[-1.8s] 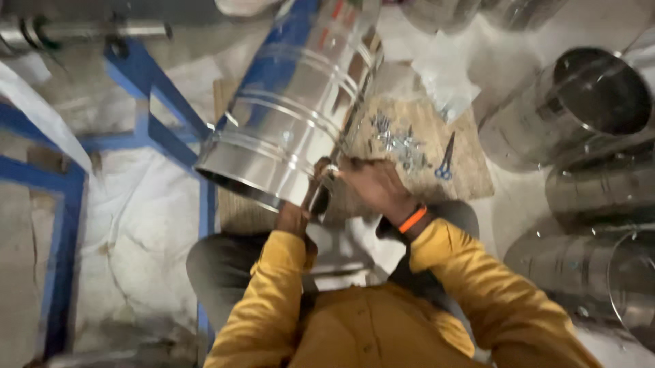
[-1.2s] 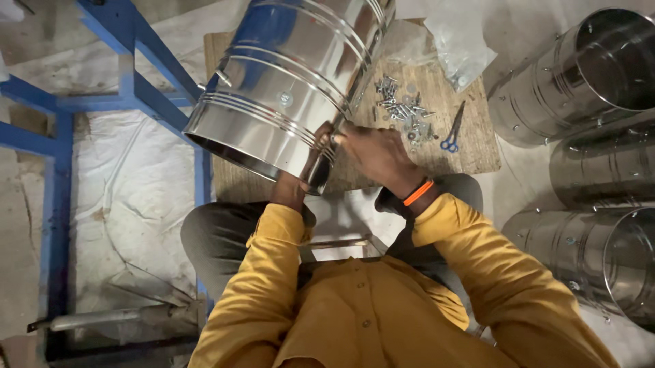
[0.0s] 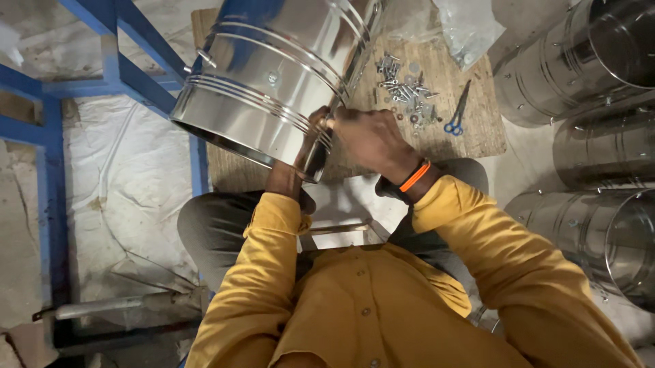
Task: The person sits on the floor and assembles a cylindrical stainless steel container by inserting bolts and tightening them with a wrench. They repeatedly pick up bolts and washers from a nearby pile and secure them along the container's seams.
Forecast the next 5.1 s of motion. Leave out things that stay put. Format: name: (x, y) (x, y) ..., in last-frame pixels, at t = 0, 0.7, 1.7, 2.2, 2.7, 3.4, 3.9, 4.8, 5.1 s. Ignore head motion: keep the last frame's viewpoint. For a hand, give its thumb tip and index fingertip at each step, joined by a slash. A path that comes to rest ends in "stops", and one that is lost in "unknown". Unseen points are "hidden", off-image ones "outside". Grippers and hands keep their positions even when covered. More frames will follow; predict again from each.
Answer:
ribbed stainless steel cylinder: (281, 72) (283, 60) (278, 50) (271, 60) (299, 64) (304, 72) (321, 63) (315, 65) (332, 24)
blue-handled scissors: (457, 111) (457, 111) (457, 111) (457, 111) (474, 103) (461, 95) (480, 101) (415, 135) (414, 123)
steel bolt: (327, 123) (328, 117) (321, 112) (309, 95) stops
left hand: (314, 123)/(321, 104) (314, 118)/(320, 100) (316, 120)/(316, 102) (320, 172)/(311, 163) (302, 157)/(289, 139) (316, 169)/(310, 148) (324, 157)/(320, 151) (326, 151)/(321, 143) (341, 141)/(336, 136)
right hand: (340, 118)/(345, 114) (345, 113)/(343, 109) (334, 115)/(334, 103) (392, 141)/(391, 140) (461, 120)/(464, 114) (453, 113)/(474, 102) (475, 112)/(471, 112) (406, 159)/(394, 140) (398, 168)/(392, 123)

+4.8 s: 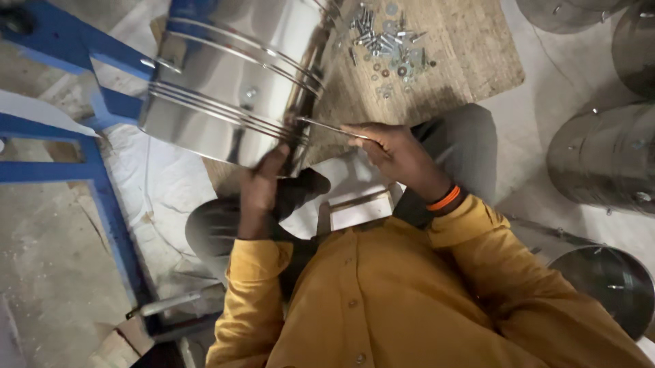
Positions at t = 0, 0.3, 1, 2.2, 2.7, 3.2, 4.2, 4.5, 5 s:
ribbed stainless steel cylinder: (244, 61) (240, 3) (207, 21) (209, 51) (192, 59) (198, 54) (198, 60) (201, 62) (218, 57)
blue-handled scissors: (338, 130) (330, 118) (289, 111) (288, 112) (233, 125) (225, 125) (207, 126) (238, 114) (390, 56)
left hand: (283, 151)/(279, 141) (298, 135)/(295, 129) (286, 136)/(283, 118) (237, 125)/(237, 109) (225, 127)/(232, 106) (228, 122)/(233, 105) (212, 122)/(211, 104) (207, 133)/(203, 112) (234, 129)/(229, 124)
right hand: (361, 145)/(345, 125) (354, 156)/(335, 107) (325, 104)/(318, 92) (323, 107)/(313, 101) (291, 101)/(277, 98) (250, 86)/(248, 83) (269, 86)/(270, 86) (277, 80)/(290, 73) (373, 26)/(365, 10)

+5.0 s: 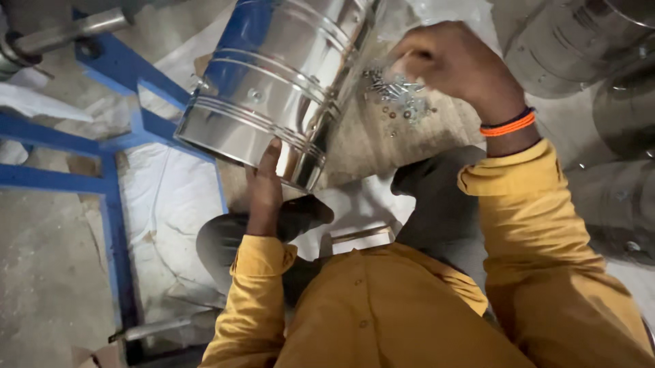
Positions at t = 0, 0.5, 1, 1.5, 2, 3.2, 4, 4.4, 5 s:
ribbed stainless steel cylinder: (278, 82) (285, 79) (267, 81) (266, 84) (263, 61) stops
blue-handled scissors: (408, 97) (466, 86) (459, 89) (452, 96) stops
flat metal washer: hidden hidden hidden hidden (422, 102) (372, 178) (364, 181) (369, 174) (374, 185)
left hand: (275, 144)/(268, 142) (321, 163)/(313, 153) (313, 163)/(309, 150) (333, 173)/(324, 163) (336, 180)/(326, 190) (369, 185)/(368, 176) (364, 181)/(362, 177) (360, 173)/(360, 175) (369, 168)/(372, 168)
right hand: (407, 68)/(401, 57) (464, 118)/(472, 90) (453, 104)/(455, 100) (429, 111)/(427, 102) (426, 110)/(423, 103) (377, 178)/(376, 183) (379, 182)/(371, 182) (381, 172)/(379, 172) (388, 193)/(389, 191)

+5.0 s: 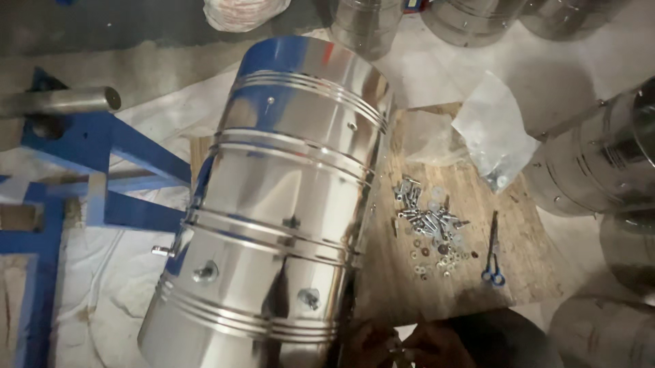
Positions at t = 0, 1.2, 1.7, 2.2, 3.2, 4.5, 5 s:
ribbed stainless steel cylinder: (274, 210) (274, 210) (274, 210) (274, 210) (274, 210) (268, 252) (272, 229)
steel bolt: (397, 348) (447, 301) (518, 293) (548, 289) (521, 292) (367, 310) (352, 319)
flat metal washer: (395, 348) (447, 305) (491, 300) (546, 294) (522, 297) hidden hidden
left hand: (394, 335)/(397, 333) (425, 282)/(424, 282) (415, 268)/(419, 260) (439, 251)/(442, 245) (447, 251)/(449, 240) (290, 342)/(289, 331) (321, 286)/(319, 270)
right hand: (409, 353)/(409, 348) (447, 310)/(450, 301) (524, 299)/(521, 292) (549, 300)/(549, 292) (525, 302)/(525, 293) (379, 319)/(375, 304) (355, 324)/(360, 310)

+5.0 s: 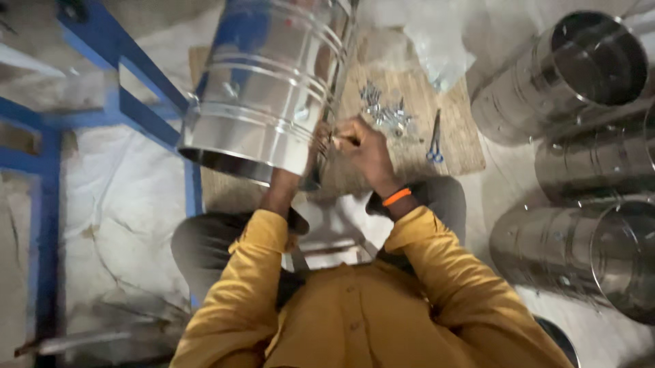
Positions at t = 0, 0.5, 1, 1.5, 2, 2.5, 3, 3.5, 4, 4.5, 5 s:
ribbed stainless steel cylinder: (271, 87) (271, 73) (270, 76) (269, 76) (270, 71) (268, 75) (268, 75) (268, 75) (270, 73) (271, 70) (272, 75)
left hand: (310, 134)/(309, 127) (324, 136)/(325, 134) (318, 132)/(320, 129) (322, 132)/(327, 138) (322, 135)/(325, 133) (319, 134)/(316, 130) (320, 139)/(320, 135) (320, 137)/(320, 136) (318, 133)/(321, 136) (321, 134)/(322, 137) (326, 138)/(325, 146)
right hand: (338, 142)/(342, 132) (335, 139)/(333, 135) (334, 143)/(334, 136) (335, 138)/(335, 140) (336, 138)/(336, 140) (334, 139)/(335, 141) (332, 141)/(336, 142) stops

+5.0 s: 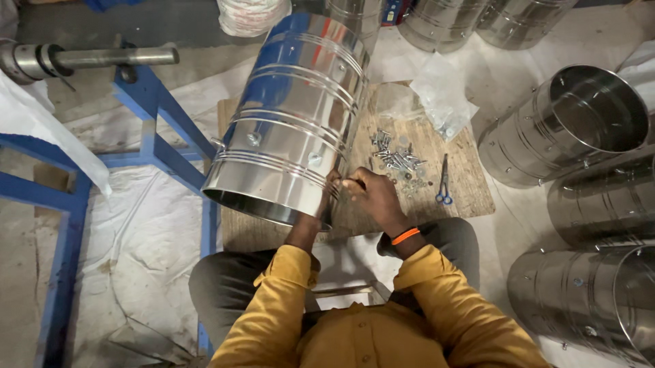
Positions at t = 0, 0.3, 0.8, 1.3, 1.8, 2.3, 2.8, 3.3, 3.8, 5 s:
steel bolt: (341, 181) (344, 182) (343, 182) (341, 183) (339, 182) (336, 182) (335, 179) (334, 175) (332, 182) (316, 166)
left hand: (339, 179)/(337, 185) (338, 177)/(338, 177) (336, 175)/(336, 171) (332, 176)/(332, 173) (330, 177)/(330, 174) (328, 176)/(328, 172) (327, 177)/(327, 173) (327, 176)/(327, 171) (326, 177)/(327, 170) (291, 163)/(304, 156)
right hand: (344, 182)/(352, 185) (347, 181)/(350, 188) (347, 180)/(351, 183) (345, 183)/(346, 191) (375, 182)/(363, 175) (356, 184)/(347, 170) (357, 181)/(347, 168) (336, 174)/(341, 190) (344, 191)/(341, 178) (319, 174)/(325, 157)

